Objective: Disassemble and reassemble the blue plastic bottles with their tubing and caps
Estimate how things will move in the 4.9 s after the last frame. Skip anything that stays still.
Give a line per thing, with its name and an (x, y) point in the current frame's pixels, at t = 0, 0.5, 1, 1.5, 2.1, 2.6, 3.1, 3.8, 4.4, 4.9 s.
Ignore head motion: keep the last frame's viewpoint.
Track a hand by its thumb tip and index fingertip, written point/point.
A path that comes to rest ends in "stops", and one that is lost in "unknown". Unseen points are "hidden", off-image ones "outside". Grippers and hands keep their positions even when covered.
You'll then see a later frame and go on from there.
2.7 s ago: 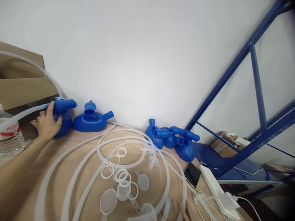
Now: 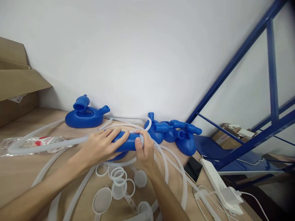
blue plastic funnel spout: (125, 142) (120, 135) (110, 137) (115, 148) (119, 144) (135, 143) (139, 144) (138, 145) (142, 143) (138, 147)
translucent corrugated hose with cap: (51, 146) (40, 142) (25, 138) (35, 137) (34, 141) (34, 147) (38, 149) (38, 153) (40, 151) (43, 149)
round translucent lid: (141, 141) (155, 137) (142, 152) (129, 167) stops
white plastic ring: hidden (135, 131) (126, 135) (132, 147) (131, 182) stops
left hand: (123, 142)/(127, 132) (119, 142)/(122, 123) (105, 143)/(113, 123) (107, 151)/(120, 135) (114, 151)/(121, 128) (110, 137)/(117, 131) (112, 136)/(111, 139) (126, 150)/(130, 135) (126, 149)/(129, 137) (129, 157)/(134, 133)
right hand: (137, 137)/(133, 132) (160, 128)/(148, 131) (130, 157)/(132, 134) (127, 156)/(133, 160) (123, 163)/(127, 130) (136, 146)/(137, 133) (139, 152)/(140, 136) (136, 154)/(139, 139) (142, 155)/(142, 142) (140, 158)/(140, 146)

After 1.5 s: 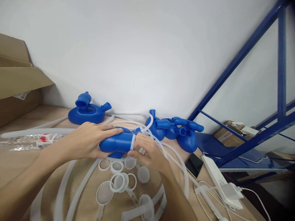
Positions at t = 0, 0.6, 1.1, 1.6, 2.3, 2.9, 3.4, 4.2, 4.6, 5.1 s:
blue plastic funnel spout: (117, 143) (120, 140) (136, 139) (140, 140) (139, 140) (143, 139) (139, 143) (145, 139) (123, 146) (117, 121)
translucent corrugated hose with cap: (39, 131) (37, 136) (37, 140) (42, 143) (41, 146) (43, 144) (46, 142) (25, 174) stops
white plastic ring: (133, 142) (132, 177) stops
left hand: (108, 146)/(121, 131) (116, 146)/(122, 124) (112, 132)/(118, 127) (113, 132)/(113, 135) (128, 146)/(131, 131) (127, 145)/(130, 133) (130, 152)/(135, 129) (119, 139)/(123, 121) (118, 153)/(126, 131) (116, 128)/(111, 113)
right hand: (128, 151)/(134, 155) (124, 158)/(128, 126) (137, 142)/(138, 130) (140, 148)/(141, 132) (137, 149)/(140, 135) (142, 150)/(143, 137) (141, 153)/(141, 141) (145, 139)/(146, 129) (137, 143)/(134, 132) (130, 137)/(132, 128)

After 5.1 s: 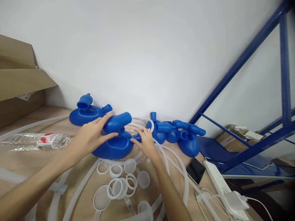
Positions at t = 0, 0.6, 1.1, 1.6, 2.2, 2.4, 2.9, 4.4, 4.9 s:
blue plastic urinal bottle: (113, 147) (114, 147) (114, 147) (114, 145) (108, 143) (104, 144) (96, 148) hidden (36, 106)
blue plastic funnel spout: (117, 123) (126, 119) (121, 122) (121, 124) (115, 121) (116, 121) (112, 129) hidden outside
left hand: (117, 130)/(112, 115) (126, 127)/(122, 113) (122, 127)/(118, 115) (120, 137)/(117, 115) (117, 132)/(113, 126) (113, 131)/(109, 125) (105, 135)/(102, 131) unknown
right hand: (130, 140)/(133, 130) (130, 139)/(127, 135) (130, 144)/(133, 136) (131, 141)/(138, 133) (140, 140)/(138, 128) (139, 140)/(137, 126) (141, 144)/(128, 136) (128, 151)/(135, 158) (114, 195)/(112, 185)

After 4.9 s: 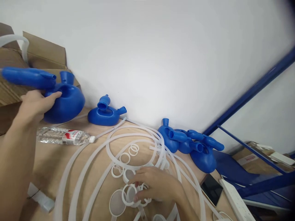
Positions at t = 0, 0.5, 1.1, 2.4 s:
blue plastic urinal bottle: (64, 103) (70, 105) (79, 108) (64, 107)
blue plastic funnel spout: (30, 78) (54, 81) (79, 83) (64, 78)
right hand: (131, 203)/(128, 191) (140, 180)/(136, 169) (135, 153)/(132, 135) (113, 136)/(109, 124)

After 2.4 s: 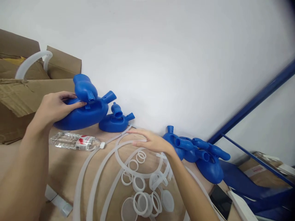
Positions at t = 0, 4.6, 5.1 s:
blue plastic urinal bottle: (82, 114) (96, 125) (96, 125)
blue plastic funnel spout: (85, 88) (91, 106) (91, 106)
clear water bottle with red label: (77, 142) hidden (97, 150)
coiled translucent hose: (140, 175) (163, 187) outside
right hand: (130, 144)/(124, 132) (185, 173)/(183, 174) outside

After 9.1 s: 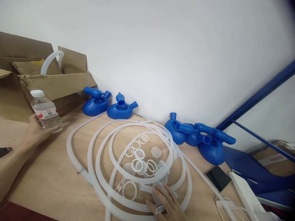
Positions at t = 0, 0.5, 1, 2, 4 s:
clear water bottle with red label: hidden (47, 113) (47, 114) hidden (73, 125)
blue plastic funnel spout: (185, 128) (185, 128) (185, 128) (183, 126) (169, 138)
right hand: (153, 203)/(148, 199) (155, 202)/(148, 200) (160, 218)/(161, 188) (178, 129)/(188, 121) (166, 140)/(169, 131)

